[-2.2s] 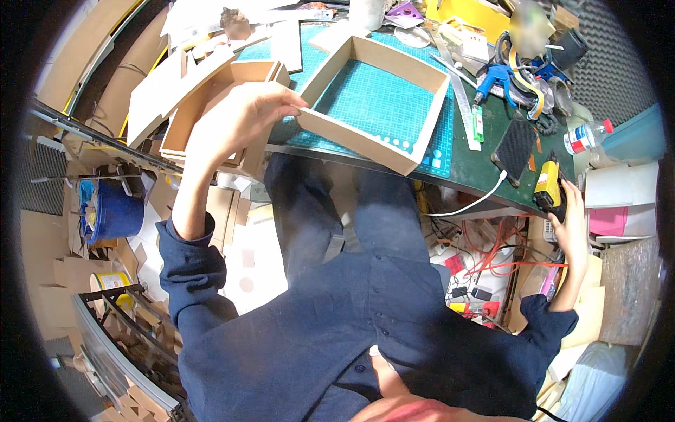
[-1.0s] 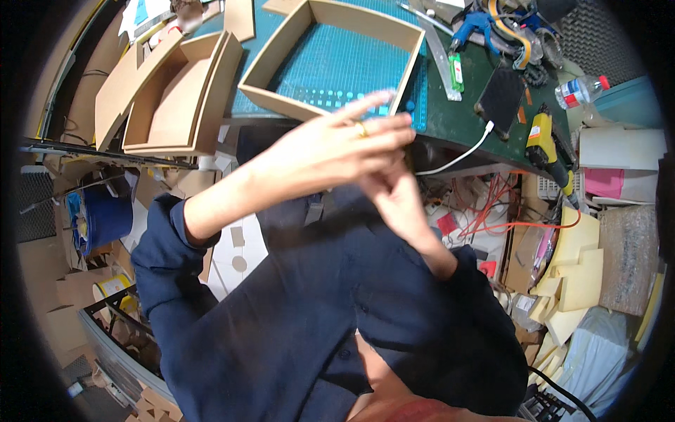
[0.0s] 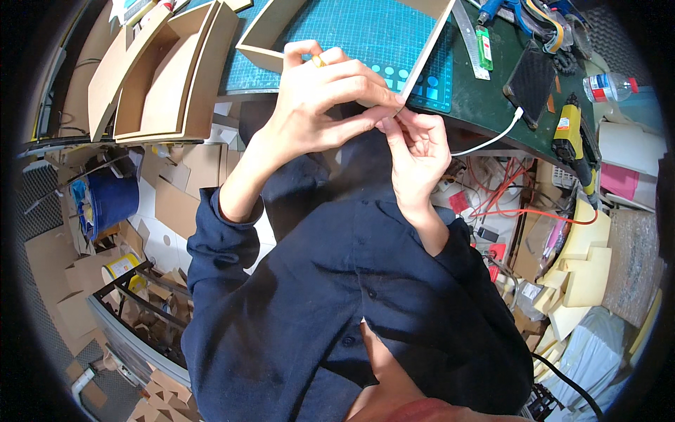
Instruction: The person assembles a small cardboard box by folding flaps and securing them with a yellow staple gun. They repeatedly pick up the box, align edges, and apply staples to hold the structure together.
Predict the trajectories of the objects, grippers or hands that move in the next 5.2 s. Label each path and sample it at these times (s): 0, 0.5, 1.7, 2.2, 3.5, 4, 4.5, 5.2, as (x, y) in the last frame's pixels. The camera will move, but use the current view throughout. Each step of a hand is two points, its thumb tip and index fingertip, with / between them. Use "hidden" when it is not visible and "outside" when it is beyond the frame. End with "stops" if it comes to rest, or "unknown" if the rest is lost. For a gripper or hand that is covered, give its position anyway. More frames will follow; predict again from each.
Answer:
four-sided cardboard box frame: (348, 30) (348, 29) (347, 32) (343, 34) (346, 38) (352, 38) (354, 40) (356, 44)
yellow staple gun: (571, 134) (571, 134) (571, 134) (571, 134) (584, 225) (462, 155) (456, 153) (453, 154)
left hand: (383, 116)/(396, 97) (374, 103)/(393, 93) (379, 97)/(393, 91) (377, 98)/(391, 93) (374, 96)/(388, 89) (371, 98)/(385, 91) stops
right hand: (383, 121)/(401, 113) (379, 113)/(392, 109) (377, 114)/(389, 109) (496, 136)/(500, 116) (554, 226)/(565, 206) (432, 169)/(441, 144) (422, 169)/(423, 149) (416, 169)/(424, 146)

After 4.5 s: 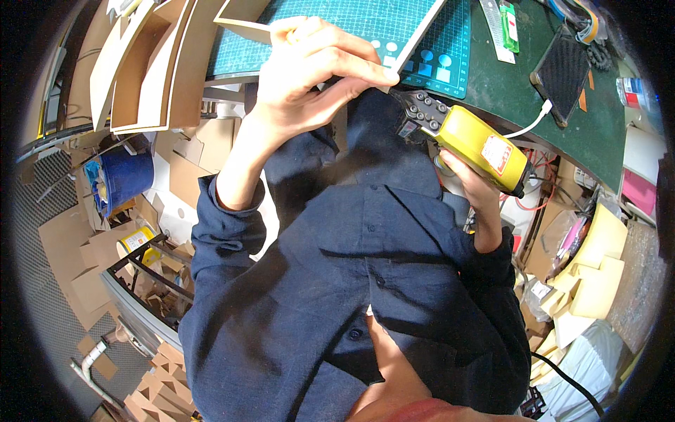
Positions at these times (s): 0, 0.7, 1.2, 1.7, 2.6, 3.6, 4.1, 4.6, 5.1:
four-sided cardboard box frame: (337, 13) (339, 16) (337, 18) (337, 19) (336, 17) outside outside (110, 389) outside
yellow staple gun: (472, 143) (470, 144) (471, 144) (474, 143) (479, 143) (623, 181) (599, 122) hidden hidden
left hand: (370, 80)/(382, 74) (367, 78)/(382, 74) (370, 78)/(382, 72) (372, 77)/(384, 72) (365, 70)/(380, 64) (413, 100)/(396, 48) outside unknown
right hand: (433, 158)/(436, 135) (427, 157)/(437, 132) (430, 153)/(446, 128) (431, 155)/(443, 129) (434, 155)/(454, 126) (621, 205)/(633, 185) (603, 142)/(609, 116) unknown

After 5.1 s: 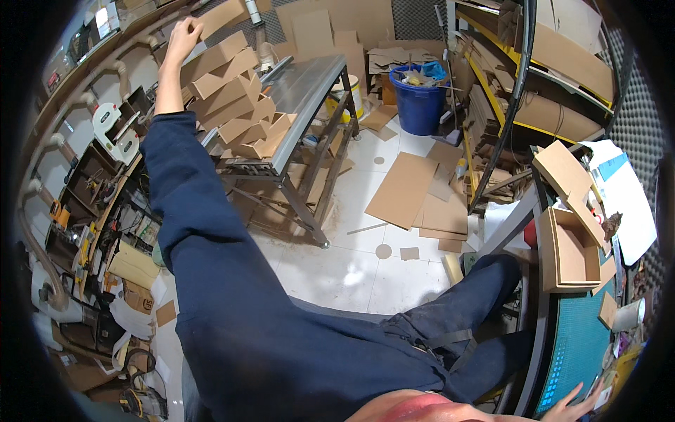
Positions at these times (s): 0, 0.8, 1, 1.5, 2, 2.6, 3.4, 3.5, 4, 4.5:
long cardboard strip: (585, 216) (585, 216) (585, 216) (589, 222) (606, 229) (613, 255) (565, 351) stops
short cardboard strip: (605, 274) (605, 274) (605, 274) (605, 274) (605, 280) (604, 280) (560, 411) (566, 408) (567, 398) (569, 396)
left hand: (197, 27)/(190, 23) (441, 29)/(434, 25) (562, 159)/(561, 152) (583, 230)/(592, 212) (593, 232)/(610, 209) (588, 274)/(621, 237) (559, 365)/(565, 368) (556, 364)/(561, 369) (544, 381)/(556, 383) (544, 386)/(554, 387)
right hand: (579, 382)/(604, 386) (565, 404)/(580, 394) outside outside (603, 270)/(603, 281) (609, 280)/(609, 286) (548, 417)/(550, 415) (553, 411)/(556, 408) (560, 393)/(557, 398) (563, 388)/(564, 392)

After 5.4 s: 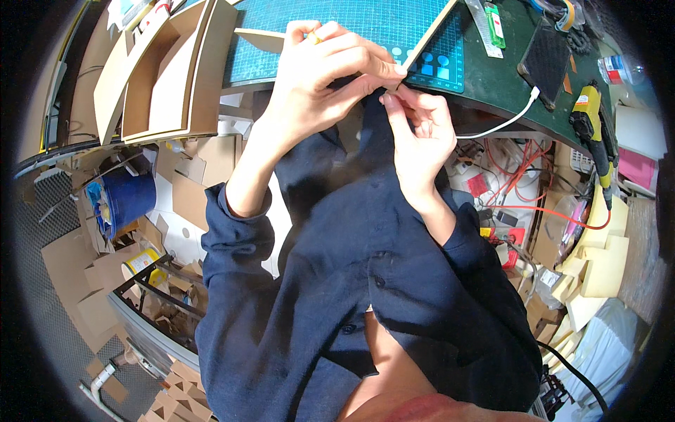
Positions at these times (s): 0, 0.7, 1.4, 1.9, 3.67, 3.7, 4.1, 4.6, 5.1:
yellow staple gun: (591, 120) (591, 120) (591, 120) (591, 120) (591, 120) (591, 120) (589, 118) (541, 190) (467, 137)
short cardboard strip: (427, 38) (421, 40) (419, 36) (419, 36) (409, 38) (413, 38) (414, 36) (414, 40) (412, 42)
right hand: (384, 101)/(401, 90) (383, 100)/(399, 93) (384, 96)/(396, 88) (384, 96)/(394, 89) (555, 121)/(566, 107) (590, 131)/(602, 116) (592, 142)/(604, 114) (521, 197)/(538, 167) (432, 147)/(441, 123)

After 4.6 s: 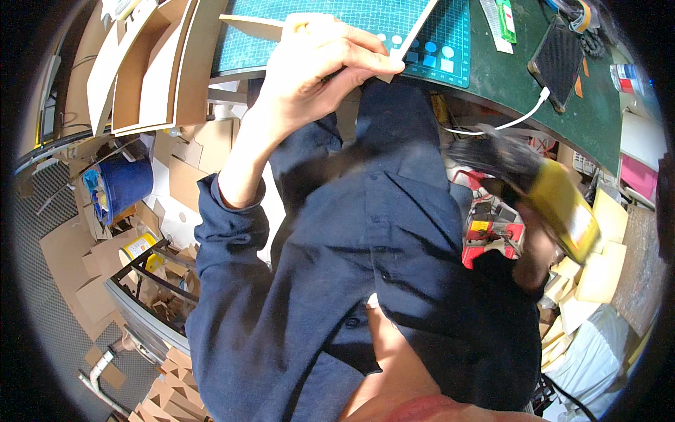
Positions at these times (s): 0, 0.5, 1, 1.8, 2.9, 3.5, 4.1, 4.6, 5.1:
yellow staple gun: (543, 195) (471, 132) (468, 131) (472, 130) (474, 129) (479, 128) (481, 127) (625, 234) (607, 139)
short cardboard strip: (418, 28) (414, 31) (413, 33) (412, 34) (409, 35) (410, 35) (411, 33) (426, 14) outside
left hand: (369, 70)/(391, 62) (369, 68)/(386, 63) (368, 69)/(385, 63) (367, 67)/(384, 62) (368, 64)/(384, 59) (364, 64)/(381, 58) (363, 60)/(379, 53) (341, 99)/(310, 65) (396, 41)/(403, 60)
right hand: (522, 201)/(543, 172) (433, 142)/(444, 118) (430, 143)/(442, 120) (431, 140)/(444, 119) (431, 139)/(447, 113) (435, 140)/(448, 113) (440, 141)/(453, 110) (601, 241)/(611, 220) (612, 158)/(619, 136)

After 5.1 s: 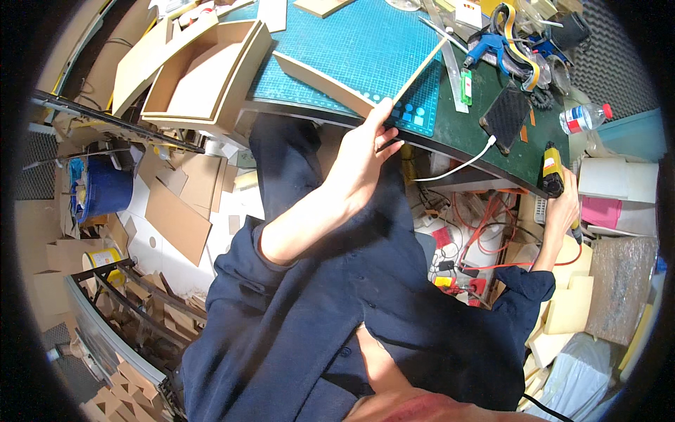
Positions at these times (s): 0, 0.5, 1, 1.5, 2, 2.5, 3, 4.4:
yellow staple gun: (552, 171) (543, 160) (545, 165) stops
long cardboard strip: (325, 85) (335, 37) (375, 86) (357, 87) (351, 102) (341, 99) (331, 95) (329, 94)
short cardboard strip: (420, 70) (397, 90) (308, 32) (311, 26) (312, 37) (310, 34) (305, 40) (295, 49)
short cardboard strip: (272, 13) (272, 13) (272, 13) (281, 6) outside (465, 91) (422, 98) (404, 96)
left hand: (385, 100)/(387, 116) (366, 117)/(334, 89) (315, 97)/(317, 67) (317, 92)/(322, 75) (298, 94)/(304, 77) (282, 76)/(290, 60) (378, 141)/(387, 108) (370, 126)/(390, 117)
right hand: (560, 188)/(564, 167) (546, 179)/(554, 154) (556, 129)/(560, 96) outside outside (471, 97)/(478, 60) (420, 88)/(424, 90) (374, 140)/(384, 134)

